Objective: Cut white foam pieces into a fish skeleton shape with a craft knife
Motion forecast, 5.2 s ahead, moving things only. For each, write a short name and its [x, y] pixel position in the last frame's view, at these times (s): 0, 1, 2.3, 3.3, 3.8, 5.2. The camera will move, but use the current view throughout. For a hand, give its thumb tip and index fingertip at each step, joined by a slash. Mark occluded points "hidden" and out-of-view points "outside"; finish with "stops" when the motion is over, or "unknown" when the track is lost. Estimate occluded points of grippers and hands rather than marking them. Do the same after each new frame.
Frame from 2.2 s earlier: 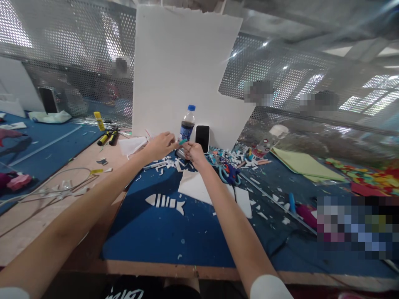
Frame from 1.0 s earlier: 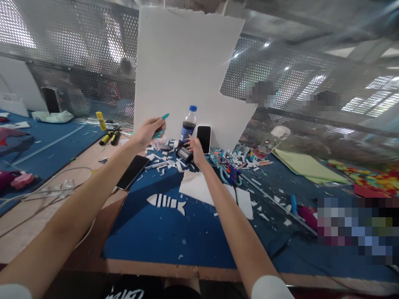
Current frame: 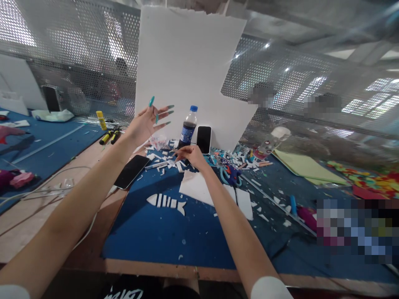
teal craft knife: [152, 103] [138, 95] [164, 147] [179, 148] [165, 133] [164, 141]
dark blue glue gun: [234, 175] [234, 175] [234, 175] [234, 175] [234, 175] [252, 183]
left hand: [155, 103]/[154, 116] [140, 95]/[140, 107] [161, 150]/[155, 154] [178, 148]/[175, 152] [163, 136]/[158, 142] [158, 143]/[156, 148]
right hand: [176, 150]/[175, 155] [182, 147]/[180, 147] [192, 141]/[191, 141] [183, 149]/[183, 153] [189, 152]/[195, 151] [240, 184]/[259, 172]

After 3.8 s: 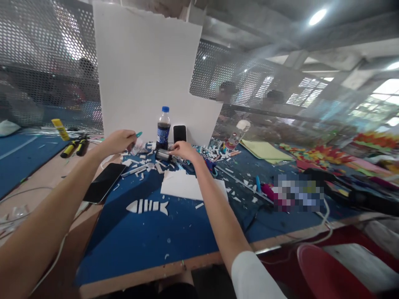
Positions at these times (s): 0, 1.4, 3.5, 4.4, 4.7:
teal craft knife: [138, 135] [138, 144] [138, 142] [140, 131] [141, 131]
light blue scissors: [196, 159] [196, 159] [209, 156] [158, 169] [159, 160]
dark blue glue gun: [209, 166] [226, 171] hidden [221, 175] [221, 175]
left hand: [136, 139]/[132, 146] [132, 146]/[131, 152] [130, 145]/[131, 149] [134, 133]/[135, 141] [137, 135]/[137, 142]
right hand: [166, 151]/[172, 150] [216, 173]/[230, 160] [205, 154]/[207, 151] [167, 159]/[158, 185] [167, 149]/[158, 175]

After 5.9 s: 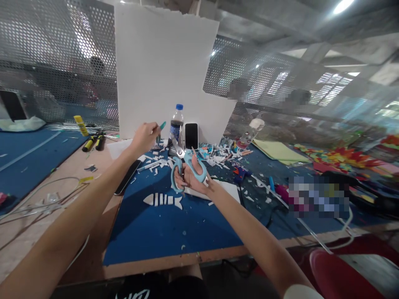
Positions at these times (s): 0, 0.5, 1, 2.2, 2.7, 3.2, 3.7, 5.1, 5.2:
teal craft knife: [162, 126] [165, 127] [165, 128] [160, 125] [154, 124] [169, 150] [168, 151] [164, 150] [165, 149]
light blue scissors: [184, 160] [178, 163] [174, 164] [186, 173] [222, 175] [211, 163] [225, 172] stops
white foam sheet: [209, 190] [209, 190] [209, 190] [209, 190] [209, 190] [209, 190] [203, 187] [213, 167] [213, 167]
left hand: [161, 128]/[158, 136] [161, 129]/[161, 138] [161, 131]/[161, 140] [157, 127]/[158, 136] [150, 125]/[150, 134] [165, 154]/[163, 159] [166, 155]/[163, 159] [162, 153]/[159, 157] [162, 153]/[159, 157]
right hand: [192, 152]/[179, 173] [179, 159]/[170, 173] [177, 161]/[172, 176] [180, 171]/[183, 180] [224, 178]/[229, 184] [206, 158]/[208, 157] [180, 177]/[188, 173] [198, 164]/[202, 160] unknown

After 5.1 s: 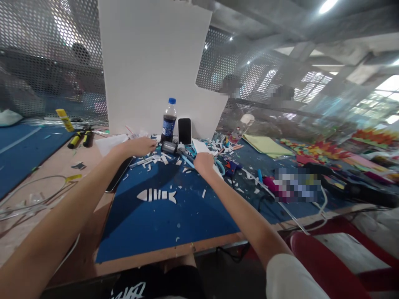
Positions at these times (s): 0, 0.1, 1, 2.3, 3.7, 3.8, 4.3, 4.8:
teal craft knife: [157, 145] [158, 144] [157, 144] [182, 162] [175, 158] [173, 157] [162, 144] [158, 139]
left hand: [155, 148]/[152, 152] [155, 148]/[152, 152] [155, 147]/[152, 152] [180, 165]/[179, 171] [175, 161]/[179, 158] [172, 159]/[176, 156] [164, 145]/[161, 150] [158, 137]/[156, 142]

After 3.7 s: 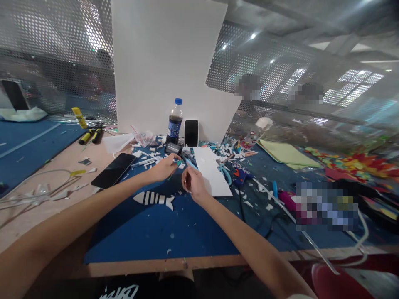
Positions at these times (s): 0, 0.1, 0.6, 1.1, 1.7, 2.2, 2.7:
teal craft knife: [177, 161] [175, 160] [164, 146] [160, 141] [167, 143] [183, 161] hidden
left hand: [176, 165]/[181, 161] [173, 162]/[178, 160] [165, 147]/[162, 151] [160, 138]/[158, 143] [165, 145]/[164, 151] [181, 161]/[178, 163] [163, 149]/[161, 146]
right hand: [187, 163]/[185, 178] [188, 163]/[186, 177] [191, 164]/[188, 175] [193, 164]/[191, 174] [190, 166]/[191, 169] [192, 161]/[182, 173] [192, 160]/[190, 172]

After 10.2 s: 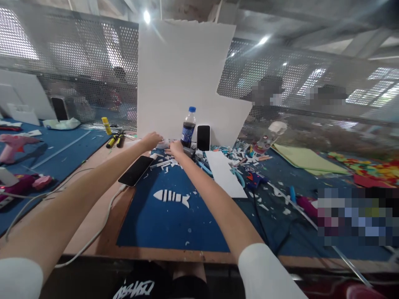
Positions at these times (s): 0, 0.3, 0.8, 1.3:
left hand: [161, 145]/[163, 140] [158, 150]/[159, 145] [180, 178]/[178, 175] [178, 171]/[176, 173]
right hand: [167, 136]/[168, 135] [191, 133]/[191, 133] [189, 168]/[194, 182] [195, 167]/[196, 180]

